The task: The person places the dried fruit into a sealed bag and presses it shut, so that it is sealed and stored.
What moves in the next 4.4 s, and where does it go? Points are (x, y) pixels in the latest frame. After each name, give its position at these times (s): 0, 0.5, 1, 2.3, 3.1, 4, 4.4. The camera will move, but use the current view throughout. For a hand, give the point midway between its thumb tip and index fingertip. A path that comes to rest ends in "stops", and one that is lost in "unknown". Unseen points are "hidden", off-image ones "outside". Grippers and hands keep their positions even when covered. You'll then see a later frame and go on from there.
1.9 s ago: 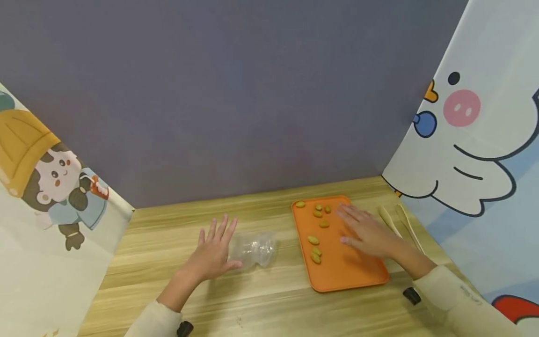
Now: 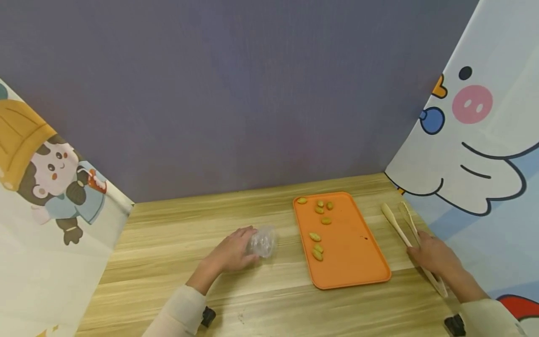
clear plastic zip bag: (258, 243) (257, 244) (255, 244) (250, 237) stops
cream-colored tongs: (412, 243) (409, 242) (408, 236) (365, 222) (364, 227) (362, 225) (361, 222)
left hand: (259, 246) (259, 246) (256, 246) (251, 237) stops
right hand: (420, 241) (417, 240) (420, 238) (380, 224) stops

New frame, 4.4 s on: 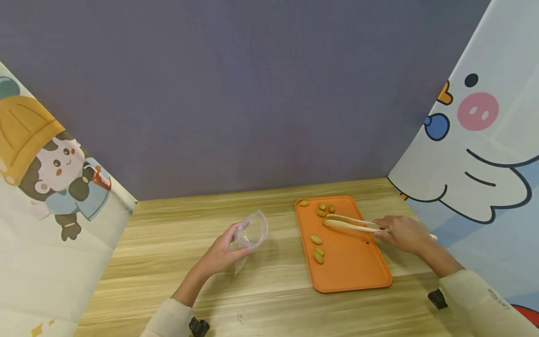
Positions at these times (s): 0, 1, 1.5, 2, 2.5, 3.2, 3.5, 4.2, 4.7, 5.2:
cream-colored tongs: (365, 226) (356, 217) (342, 217) (329, 218) (318, 219) (317, 218) (324, 217) (342, 221) (350, 232) (356, 237)
yellow-brown dried fruit: (327, 222) (311, 214) (295, 215) (280, 218) (268, 222) hidden hidden hidden hidden hidden
right hand: (379, 231) (367, 221) (354, 221) (340, 221) (329, 222) (327, 221) (333, 220) (351, 226) (360, 236) (365, 242)

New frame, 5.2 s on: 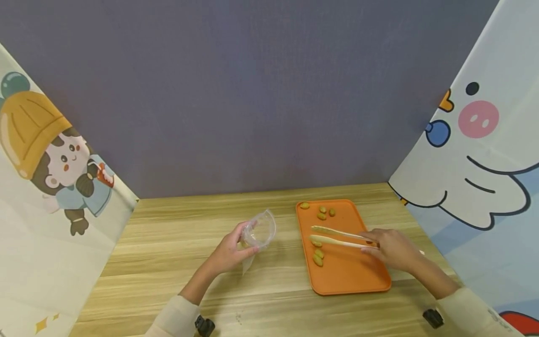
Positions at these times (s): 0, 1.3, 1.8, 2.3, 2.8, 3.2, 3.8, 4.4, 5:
cream-colored tongs: (356, 241) (359, 247) (359, 244) (357, 238) (352, 230) (343, 227) (328, 223) (315, 223) (320, 222)
yellow-brown dried fruit: (317, 242) (317, 242) (315, 240) (313, 231) (306, 224) (296, 222) (278, 220) (266, 224) hidden
right hand: (365, 245) (368, 250) (369, 248) (368, 242) (364, 236) (356, 232) (341, 228) (326, 228) (330, 227)

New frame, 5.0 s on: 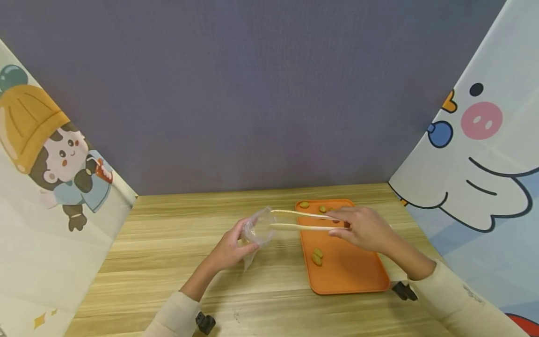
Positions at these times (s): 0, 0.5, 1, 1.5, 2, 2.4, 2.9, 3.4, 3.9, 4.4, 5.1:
cream-colored tongs: (320, 222) (333, 225) (343, 230) (350, 237) (357, 243) (363, 251) (363, 254) (364, 255) (363, 254) (363, 252) (360, 241)
yellow-brown dried fruit: (318, 253) (318, 253) (318, 253) (318, 253) (318, 253) (318, 253) (318, 253) (318, 253) (316, 251) (317, 248) (313, 236)
right hand: (330, 226) (342, 230) (352, 237) (361, 243) (369, 249) (374, 256) (373, 259) (374, 260) (373, 260) (374, 257) (371, 247)

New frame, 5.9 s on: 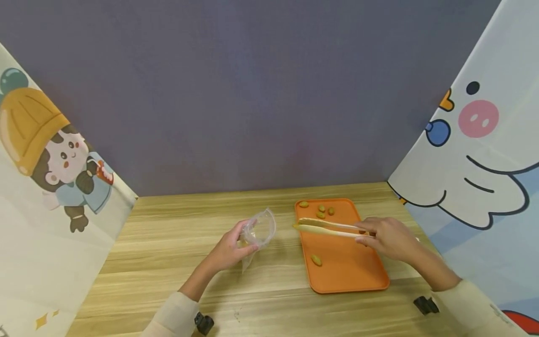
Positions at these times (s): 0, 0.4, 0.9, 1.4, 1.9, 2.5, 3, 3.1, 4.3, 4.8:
cream-colored tongs: (346, 230) (337, 227) (325, 225) (318, 224) (321, 224) (333, 228) (344, 236) (347, 238) (359, 259) (360, 262)
yellow-brown dried fruit: (298, 227) (288, 223) (277, 222) (268, 224) hidden hidden hidden hidden hidden hidden
right hand: (357, 236) (348, 232) (338, 231) (330, 229) (332, 228) (342, 234) (353, 240) (356, 243) (371, 262) (370, 266)

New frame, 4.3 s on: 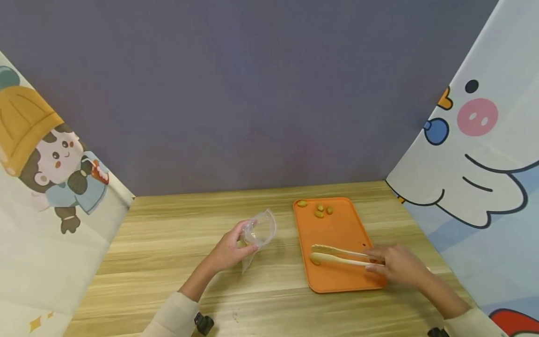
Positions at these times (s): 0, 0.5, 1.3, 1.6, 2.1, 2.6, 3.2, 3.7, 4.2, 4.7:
cream-colored tongs: (357, 258) (358, 261) (358, 259) (357, 252) (352, 239) (342, 230) (323, 223) (315, 219) (325, 213) (335, 211)
yellow-brown dried fruit: (315, 259) (315, 259) (313, 258) (310, 252) (304, 237) (294, 229) (274, 222) hidden hidden hidden
right hand: (369, 262) (368, 265) (368, 263) (366, 256) (362, 244) (353, 234) (335, 227) (326, 222) (334, 218) (343, 216)

